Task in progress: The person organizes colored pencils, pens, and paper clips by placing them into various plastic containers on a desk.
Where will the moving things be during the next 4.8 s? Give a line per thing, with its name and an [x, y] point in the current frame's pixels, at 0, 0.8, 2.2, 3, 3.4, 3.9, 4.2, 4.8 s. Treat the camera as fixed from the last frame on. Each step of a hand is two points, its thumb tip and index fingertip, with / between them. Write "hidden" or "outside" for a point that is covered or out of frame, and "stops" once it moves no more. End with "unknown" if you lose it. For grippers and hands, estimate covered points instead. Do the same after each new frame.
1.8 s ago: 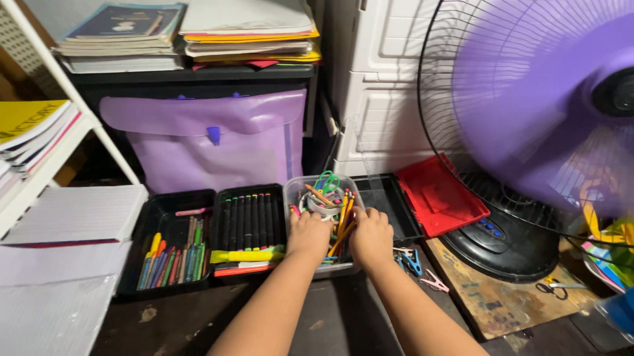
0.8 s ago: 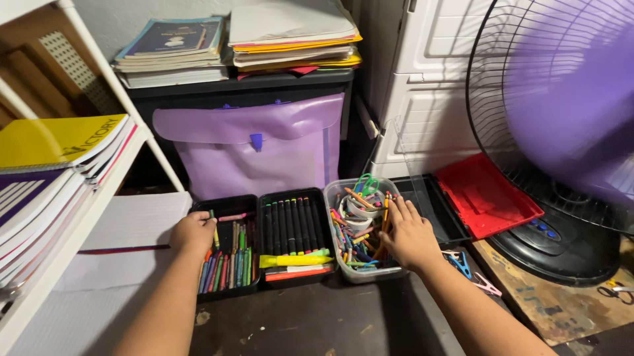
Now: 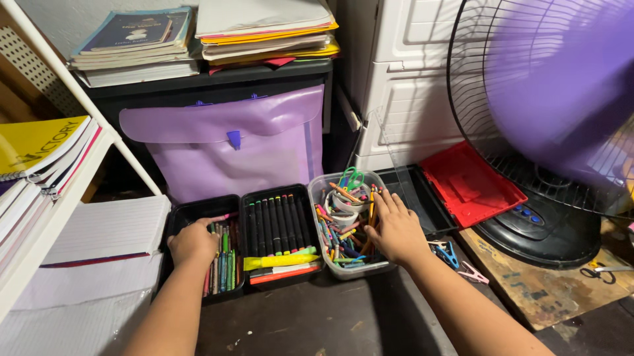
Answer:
brownish pink crayon: hidden hidden [280, 192] [206, 245] hidden hidden hidden hidden
left hand: [216, 237]/[211, 224] [222, 216]/[216, 200] [266, 194]/[262, 193] [197, 232]/[202, 226] [204, 232]/[204, 211] [333, 224]/[334, 224] [328, 227]/[320, 218] [289, 205]/[286, 206]

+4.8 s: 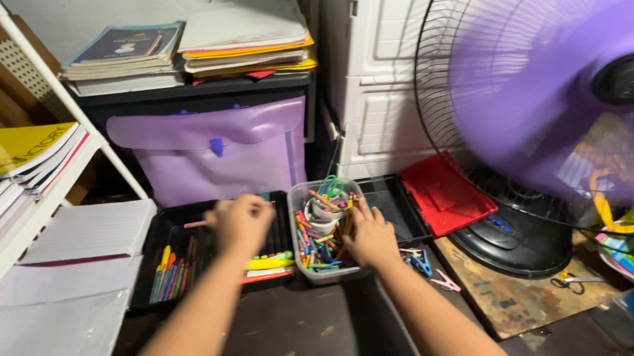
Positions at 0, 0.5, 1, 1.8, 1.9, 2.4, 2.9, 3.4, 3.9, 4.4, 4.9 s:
teal crayon: [263, 199] [185, 229] hidden hidden hidden hidden hidden hidden hidden hidden hidden
left hand: [266, 210]/[263, 211] [187, 235]/[182, 239] [182, 246]/[176, 248] [326, 241]/[320, 239] [326, 243]/[320, 242] [311, 227]/[306, 223] [178, 247]/[166, 250] [181, 248]/[167, 249] [297, 234]/[298, 227] [319, 240]/[318, 242] [326, 241]/[323, 243]

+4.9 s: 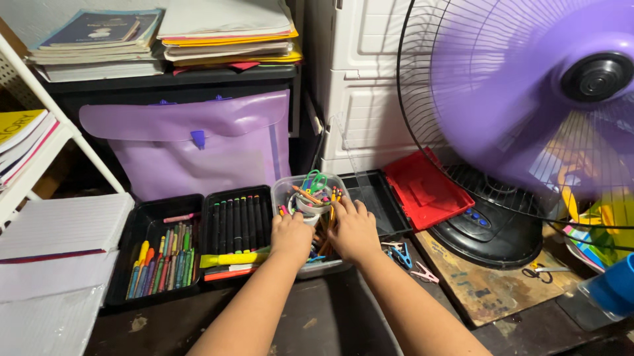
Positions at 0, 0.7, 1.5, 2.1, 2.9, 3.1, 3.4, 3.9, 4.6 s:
left hand: [309, 234]/[306, 237] [312, 221]/[310, 217] [290, 246]/[288, 239] [264, 217]/[259, 217] [152, 243]/[142, 244] [152, 247]/[136, 248] [156, 239]/[145, 241] [303, 256]/[306, 246] [278, 235]/[276, 227]
right hand: [332, 227]/[336, 200] [325, 230]/[321, 210] [352, 220]/[349, 202] [323, 236]/[337, 196] stops

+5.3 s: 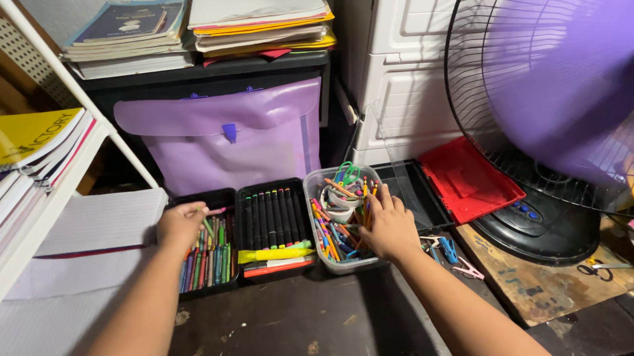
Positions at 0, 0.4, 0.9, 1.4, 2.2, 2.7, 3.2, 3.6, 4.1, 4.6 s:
light green crayon: [208, 227] [218, 235] stops
blue plastic clothespin: hidden hidden hidden hidden [346, 226] [389, 202] [424, 227] [453, 247] stops
green plastic clothespin: hidden hidden hidden hidden hidden [384, 238] [384, 238] [407, 231] [436, 223] [434, 255]
left hand: [206, 210]/[204, 206] [219, 226]/[211, 218] [215, 224]/[209, 209] [348, 248]/[349, 236] [347, 226]/[342, 222] [343, 233]/[343, 228] [343, 235]/[344, 228] stops
right hand: [360, 231]/[372, 193] [361, 232]/[373, 194] [360, 231]/[372, 194] [370, 227]/[374, 195] [354, 238]/[358, 229] [399, 196]/[391, 194] [449, 223]/[445, 201] [391, 232]/[387, 227] [444, 216]/[451, 217] [371, 213]/[370, 193]

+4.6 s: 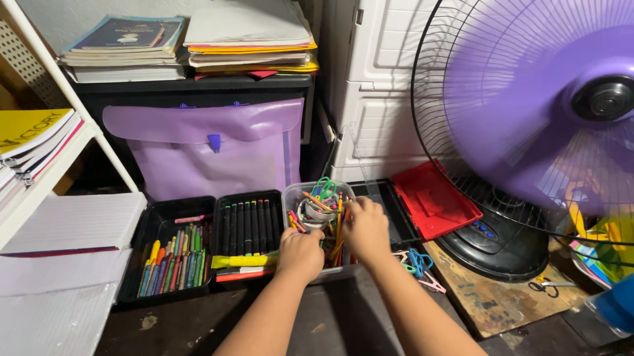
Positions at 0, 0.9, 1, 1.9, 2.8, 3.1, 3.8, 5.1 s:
white crayon: hidden [323, 234] [303, 209] [188, 239] hidden hidden hidden hidden
left hand: [316, 248]/[321, 239] [327, 241]/[324, 235] [314, 225]/[310, 219] [189, 227]/[184, 224] [314, 238]/[313, 239] [316, 249]/[311, 240] [312, 248]/[311, 241] [181, 223]/[177, 210]
right hand: [347, 224]/[346, 204] [343, 228]/[345, 214] [343, 226]/[346, 207] [344, 231]/[347, 205] [342, 233]/[347, 208] stops

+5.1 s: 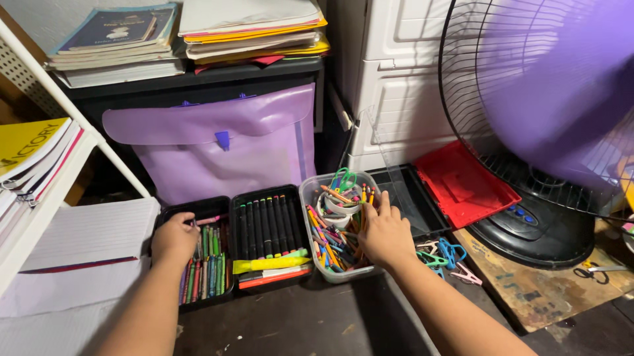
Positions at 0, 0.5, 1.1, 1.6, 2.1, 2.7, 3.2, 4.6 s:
left hand: [196, 228]/[191, 216] [206, 223]/[197, 202] [344, 249]/[343, 244] [348, 254]/[346, 243] [341, 253]/[344, 247] [350, 245]/[348, 230] [236, 212]/[231, 197] [246, 219]/[250, 197]

